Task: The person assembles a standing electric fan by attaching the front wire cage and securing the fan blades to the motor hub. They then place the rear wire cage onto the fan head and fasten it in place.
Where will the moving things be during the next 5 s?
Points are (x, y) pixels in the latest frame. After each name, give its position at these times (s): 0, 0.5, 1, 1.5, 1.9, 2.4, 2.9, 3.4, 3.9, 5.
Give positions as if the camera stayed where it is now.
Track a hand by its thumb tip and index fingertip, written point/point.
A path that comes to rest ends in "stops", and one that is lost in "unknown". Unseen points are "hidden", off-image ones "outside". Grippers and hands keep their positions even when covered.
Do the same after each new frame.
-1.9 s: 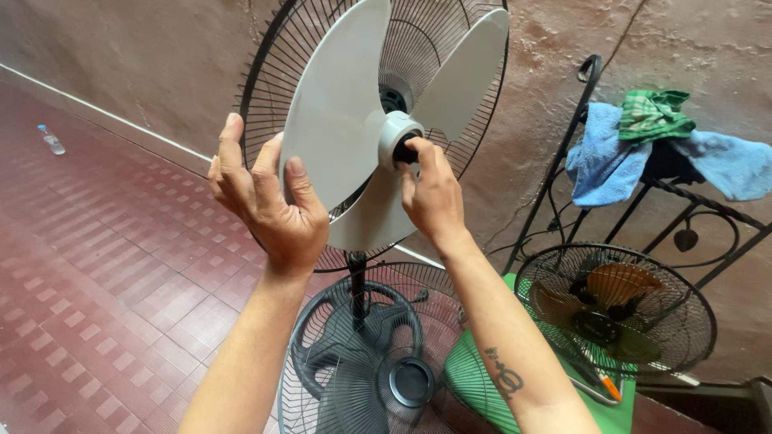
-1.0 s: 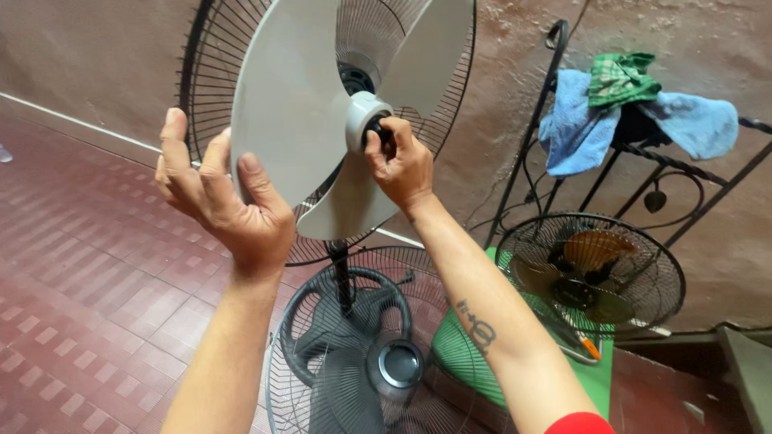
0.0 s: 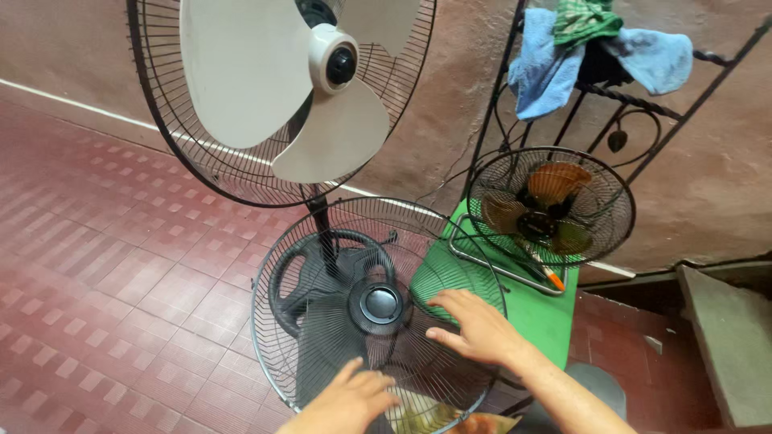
black wire front fan cage with round badge: (379, 307) (384, 300) (354, 299) (352, 191) (357, 142) (328, 125) (391, 120) (478, 72) (511, 5) outside
left hand: (380, 413)/(395, 399) (388, 401)/(383, 393) (189, 319)/(200, 321) (142, 238)/(167, 243) (173, 219)/(181, 212) (166, 217)/(176, 219) (163, 178)/(180, 168) (221, 136)/(215, 94) (288, 170)/(299, 137) (362, 190)/(400, 198)
right hand: (430, 336)/(432, 302) (510, 292)/(496, 286) (517, 259)/(512, 235) (549, 203)/(528, 181) (562, 170)/(532, 155) (576, 125)/(556, 128) (584, 114)/(571, 118) (638, 101)/(627, 113) (619, 108)/(611, 136) (572, 135)/(568, 140)

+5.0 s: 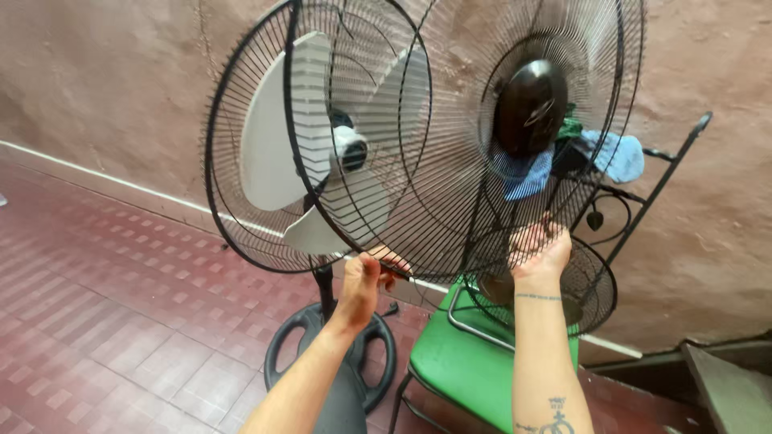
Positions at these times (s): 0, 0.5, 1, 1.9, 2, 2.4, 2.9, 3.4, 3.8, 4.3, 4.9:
black wire front fan cage with round badge: (495, 115) (459, 129) (396, 162) (352, 157) (347, 154) (341, 156) (334, 158) (338, 156) (335, 158) stops
left hand: (369, 263)/(402, 271) (254, 243)/(288, 251) (186, 212)/(226, 224) (259, 185)/(203, 172) (258, 191)/(206, 174) (259, 197)/(204, 181) (262, 202)/(207, 188) (267, 203)/(207, 186) (273, 203)/(214, 187) (271, 203)/(216, 188) (266, 204)/(215, 187)
right hand: (554, 219)/(550, 223) (513, 240)/(500, 229) (540, 211)/(518, 192) (446, 188)/(433, 181) (442, 185)/(430, 178) (432, 183)/(424, 173) (423, 185)/(418, 178) (433, 171)/(416, 165) (431, 168)/(413, 164) (425, 167)/(414, 163) (422, 172)/(408, 169)

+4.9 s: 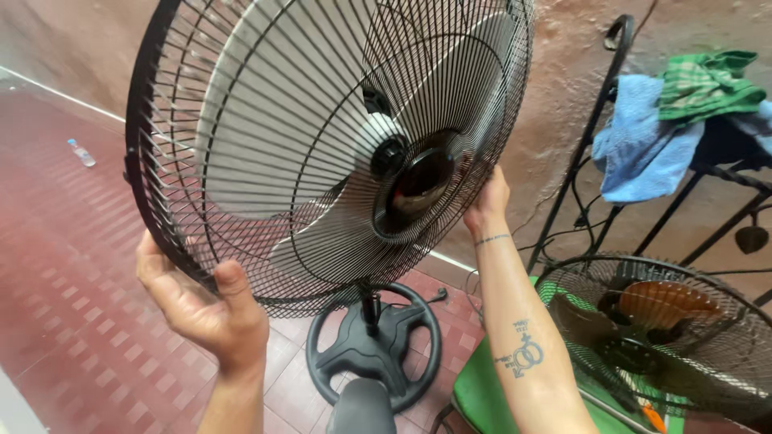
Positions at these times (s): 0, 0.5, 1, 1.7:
black wire front fan cage with round badge: (362, 157) (390, 172) (323, 231) (326, 210)
left hand: (228, 268)/(163, 228) (206, 311)/(126, 258) (6, 347)/(90, 336) (30, 330)/(99, 307)
right hand: (493, 158)/(474, 153) (547, 160)/(514, 146) (610, 207)/(586, 230) (654, 186)/(617, 197)

